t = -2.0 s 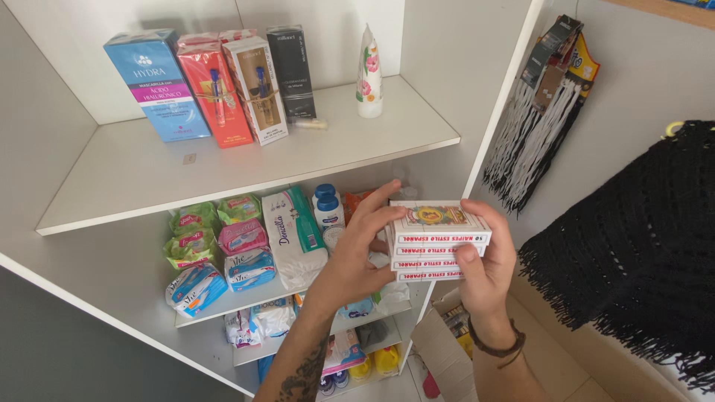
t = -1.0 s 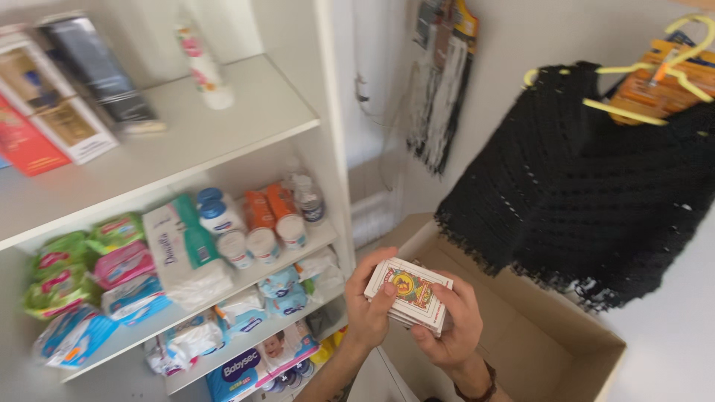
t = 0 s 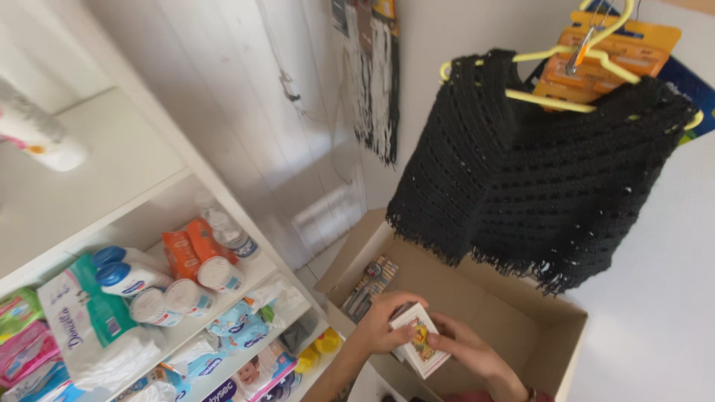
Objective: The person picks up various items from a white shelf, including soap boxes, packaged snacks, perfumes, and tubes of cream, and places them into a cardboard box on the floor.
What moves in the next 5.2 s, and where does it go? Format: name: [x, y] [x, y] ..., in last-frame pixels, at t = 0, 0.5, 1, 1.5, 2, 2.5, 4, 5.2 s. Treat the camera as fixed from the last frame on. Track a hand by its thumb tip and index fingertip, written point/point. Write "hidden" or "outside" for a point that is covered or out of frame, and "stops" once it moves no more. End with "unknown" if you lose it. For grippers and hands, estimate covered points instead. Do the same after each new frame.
stack of playing card boxes: [420, 339] [434, 308] [405, 295] [375, 314] [370, 311] [368, 317] hidden hidden
white floral cream tube: [34, 132] [34, 132] [34, 132] [34, 132] [34, 132] [34, 132] [34, 132] outside
left hand: [417, 328]/[427, 307] [402, 311]/[403, 293] [357, 346]/[358, 340] [340, 360]/[340, 351] [337, 363]/[338, 356] [334, 363]/[335, 355] outside outside
right hand: [428, 336]/[414, 318] [433, 311]/[434, 303] [403, 298]/[411, 303] [374, 315]/[388, 314] [367, 310]/[379, 320] [365, 319]/[378, 327] [13, 362]/[14, 353] outside

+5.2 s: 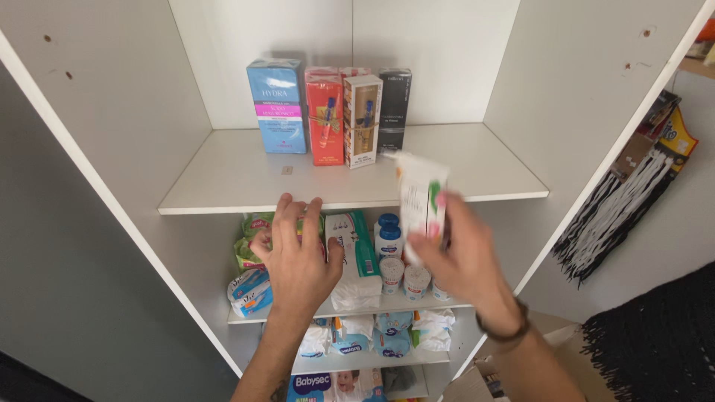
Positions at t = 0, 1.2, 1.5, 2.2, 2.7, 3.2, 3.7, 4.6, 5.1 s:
white floral cream tube: [422, 207] [552, 392] outside outside outside [535, 399] stops
left hand: [326, 239]/[319, 200] [531, 395]/[535, 369] outside outside outside outside [429, 347]/[433, 330] [300, 328]/[303, 308] [297, 340]/[300, 320]
right hand: [412, 233]/[426, 207] outside/[558, 372] outside outside/[540, 401] outside/[520, 397] outside/[548, 387] [488, 319]/[492, 300] [341, 116]/[368, 59] [351, 140]/[383, 84]

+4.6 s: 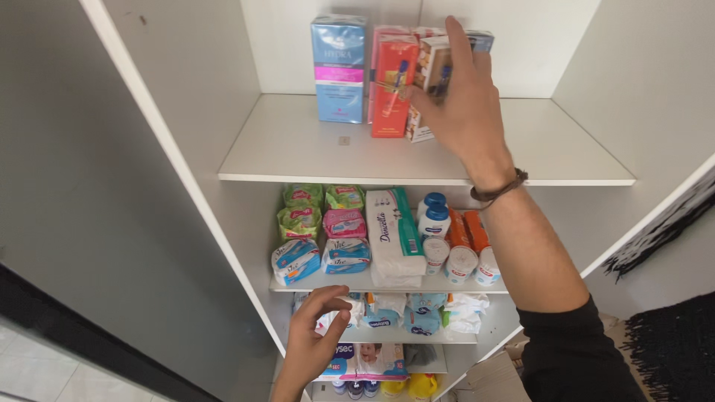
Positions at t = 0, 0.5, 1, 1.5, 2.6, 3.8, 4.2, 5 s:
white and gold perfume box: [430, 89] [443, 106] [484, 279] [609, 394] [556, 398] stops
left hand: [346, 309]/[348, 289] [341, 319]/[343, 300] [425, 333]/[418, 289] [515, 373]/[514, 341] [538, 391]/[525, 369] [508, 371]/[504, 345] [448, 353]/[446, 327] [346, 353]/[343, 325]
right hand: [409, 90]/[448, 25] [422, 118]/[470, 55] [472, 308]/[539, 252] [599, 391]/[646, 371] [573, 378]/[589, 390] outside/[575, 398] [572, 333]/[566, 326] unknown

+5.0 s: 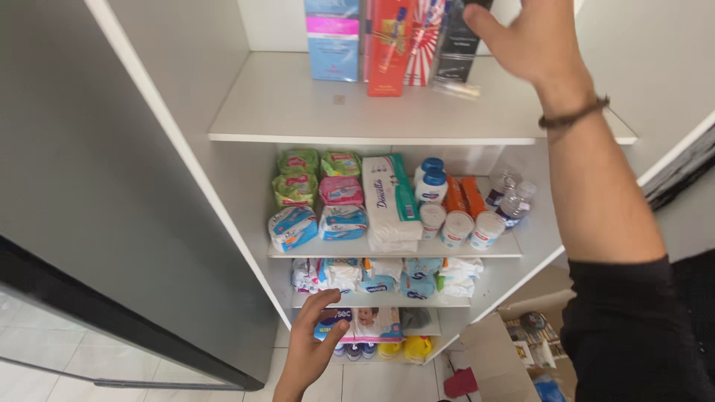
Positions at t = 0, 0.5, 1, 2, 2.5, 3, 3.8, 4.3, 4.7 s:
bunch of red, pink, striped and black perfume boxes: [419, 42] [417, 40] [413, 40] hidden hidden [704, 276] outside outside outside
left hand: [345, 320]/[342, 293] [326, 320]/[322, 295] [326, 321]/[322, 296] [323, 322]/[318, 297] [350, 320]/[348, 294] [407, 328]/[409, 304] [512, 360]/[515, 338] [525, 370]/[520, 349] [521, 375]/[512, 358]

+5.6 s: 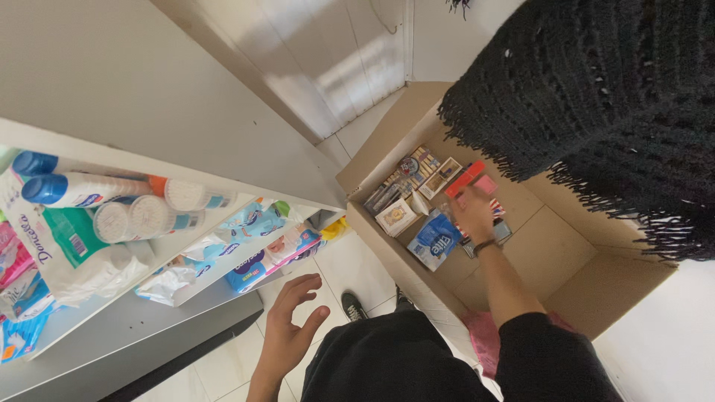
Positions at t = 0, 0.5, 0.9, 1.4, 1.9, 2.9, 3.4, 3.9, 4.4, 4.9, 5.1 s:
blue Elite tissue pack: [436, 239] [432, 245] [432, 252] [435, 257] [443, 263] [144, 277] outside outside stops
left hand: [328, 306]/[324, 283] [318, 310]/[314, 286] [314, 313]/[311, 289] [309, 316]/[307, 291] [296, 326]/[293, 300] [129, 323]/[115, 300] outside outside [198, 278]/[203, 281] [337, 298]/[342, 295] [325, 296]/[330, 292]
right hand: [452, 197]/[454, 193] [412, 249]/[422, 215] [416, 251]/[423, 233] [431, 262]/[427, 236] [441, 266]/[441, 237] [249, 336]/[247, 273] [278, 360]/[271, 323] [320, 338]/[318, 308] [388, 286]/[382, 276] [422, 216]/[426, 200] [427, 212]/[428, 205]

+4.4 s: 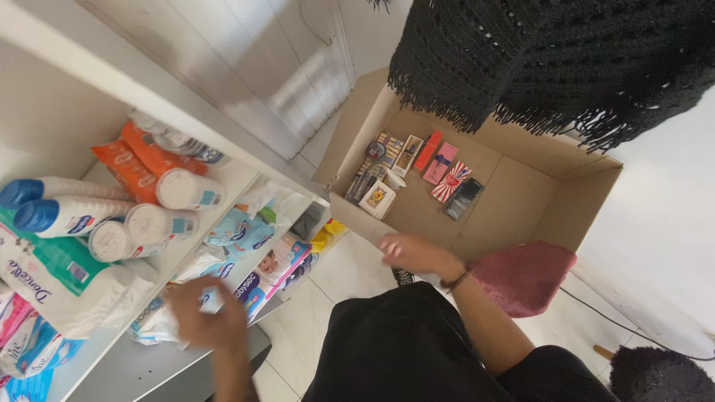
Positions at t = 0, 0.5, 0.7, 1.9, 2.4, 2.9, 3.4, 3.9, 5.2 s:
blue Hydra box: hidden hidden hidden hidden outside outside outside outside [425, 195]
left hand: [210, 283]/[216, 284] [347, 274]/[351, 271] [334, 276]/[338, 272] outside unknown
right hand: [389, 258]/[381, 252] [402, 193]/[401, 179] [405, 188]/[403, 182] [335, 277]/[334, 275] unknown

